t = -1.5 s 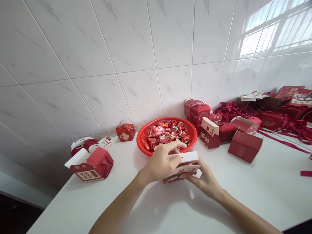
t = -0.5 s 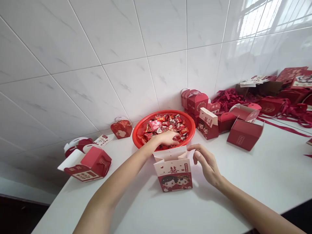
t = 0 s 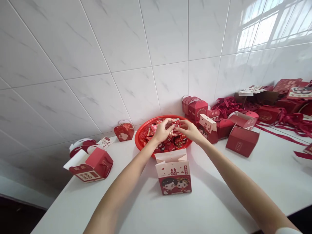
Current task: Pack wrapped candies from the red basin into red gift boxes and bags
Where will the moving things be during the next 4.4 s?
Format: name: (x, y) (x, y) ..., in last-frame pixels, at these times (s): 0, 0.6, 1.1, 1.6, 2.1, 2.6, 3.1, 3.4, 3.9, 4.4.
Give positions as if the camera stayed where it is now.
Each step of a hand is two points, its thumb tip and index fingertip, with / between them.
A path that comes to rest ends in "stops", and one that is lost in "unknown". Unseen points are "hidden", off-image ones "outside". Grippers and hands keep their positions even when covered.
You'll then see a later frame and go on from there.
handful of red and white wrapped candies: (177, 125) (183, 117) (181, 118) (179, 119) (182, 118) (181, 119) (180, 118) (180, 119) (180, 119) (167, 135)
red wrapped candies: hidden hidden hidden hidden hidden (166, 128) (167, 133) (168, 150) hidden hidden
left hand: (175, 126)/(175, 123) (174, 141)/(175, 136) (166, 126)/(169, 120) (169, 123)/(170, 118) (161, 130)/(164, 123) (166, 131)/(168, 126) (177, 134)/(178, 130) (182, 152)/(183, 153) (168, 160)/(172, 158) (168, 169)/(170, 157)
right hand: (176, 128)/(178, 123) (180, 115)/(180, 117) (177, 117)/(177, 118) (175, 118)/(176, 119) (179, 117)/(181, 119) (178, 117)/(179, 119) (177, 118)/(179, 120) (177, 118)/(179, 120) (177, 117)/(179, 119) (169, 135)/(167, 132)

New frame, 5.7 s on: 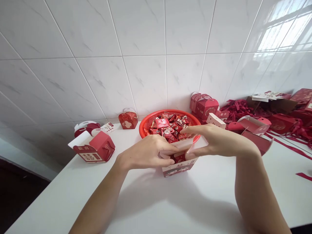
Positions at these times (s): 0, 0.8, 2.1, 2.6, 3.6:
red and cream gift box with cartoon couple: (179, 160) (175, 165) (177, 167) (219, 146) (220, 127)
left hand: (176, 160)/(185, 157) (165, 152)/(172, 148) (169, 156)/(177, 151) (170, 145)/(176, 140) (171, 145)/(176, 140)
right hand: (188, 153)/(180, 139) (186, 151)/(186, 150) (190, 154)/(192, 163) (233, 135)/(237, 141) (213, 127)/(218, 131)

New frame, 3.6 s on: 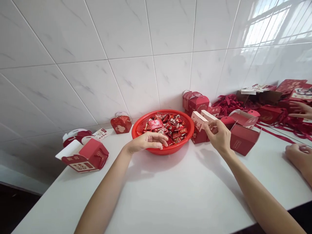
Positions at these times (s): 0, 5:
right hand: (203, 124)/(209, 128) (163, 198)/(157, 161)

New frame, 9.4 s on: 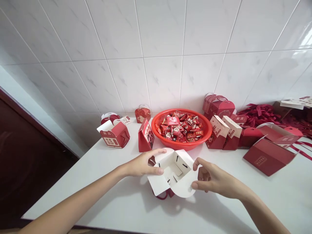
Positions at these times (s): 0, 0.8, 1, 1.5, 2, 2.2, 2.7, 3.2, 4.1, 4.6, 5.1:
left hand: (165, 171)/(168, 151) (180, 130)/(184, 126) (180, 132)/(184, 125) (187, 126)/(189, 120) (185, 119)/(188, 120) (188, 122)/(191, 121) (190, 127)/(188, 123) (188, 135)/(190, 122) (187, 126)/(181, 125) (186, 135)/(190, 125) (188, 134)/(191, 125)
right hand: (189, 183)/(194, 173) (188, 118)/(190, 121) (189, 121)/(190, 120) (188, 125)/(188, 121) (186, 125)/(188, 124) (186, 123)/(188, 121) (189, 119)/(192, 119) (193, 115)/(196, 117) (193, 115)/(193, 118) (193, 114)/(197, 121) (193, 114)/(196, 120)

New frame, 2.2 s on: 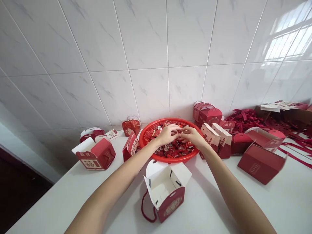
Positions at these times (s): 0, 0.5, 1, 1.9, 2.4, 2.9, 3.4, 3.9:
handful of dark red wrapped candies: (181, 135) (183, 134) (187, 131) stops
left hand: (179, 134)/(182, 133) (182, 138)/(179, 134) (181, 147)/(182, 133) (178, 138)/(172, 137) (178, 147)/(182, 136) (181, 146)/(183, 135) (183, 141)/(180, 133) (176, 142)/(180, 127)
right hand: (177, 135)/(179, 132) (180, 130)/(183, 131) (184, 126)/(186, 127) (183, 127)/(184, 129) (183, 126)/(188, 132) (183, 126)/(187, 131) stops

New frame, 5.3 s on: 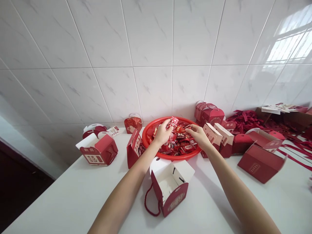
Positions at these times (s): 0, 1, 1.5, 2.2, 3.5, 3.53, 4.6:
handful of dark red wrapped candies: (188, 131) (187, 136) (186, 136) (189, 136) (173, 162) (171, 164) (171, 197)
handful of pink and red wrapped candies: (172, 124) (169, 131) (170, 132) (171, 129) (161, 204) stops
left hand: (172, 126)/(173, 118) (172, 127)/(175, 126) (173, 127)/(177, 127) (174, 123)/(177, 123) (161, 179)/(164, 174) (161, 181)/(164, 175) (152, 180)/(160, 173)
right hand: (184, 129)/(187, 131) (187, 143)/(183, 137) (183, 141)/(183, 137) (186, 138)/(191, 139) (171, 166)/(173, 170) (171, 166)/(172, 170) (180, 192)/(180, 176)

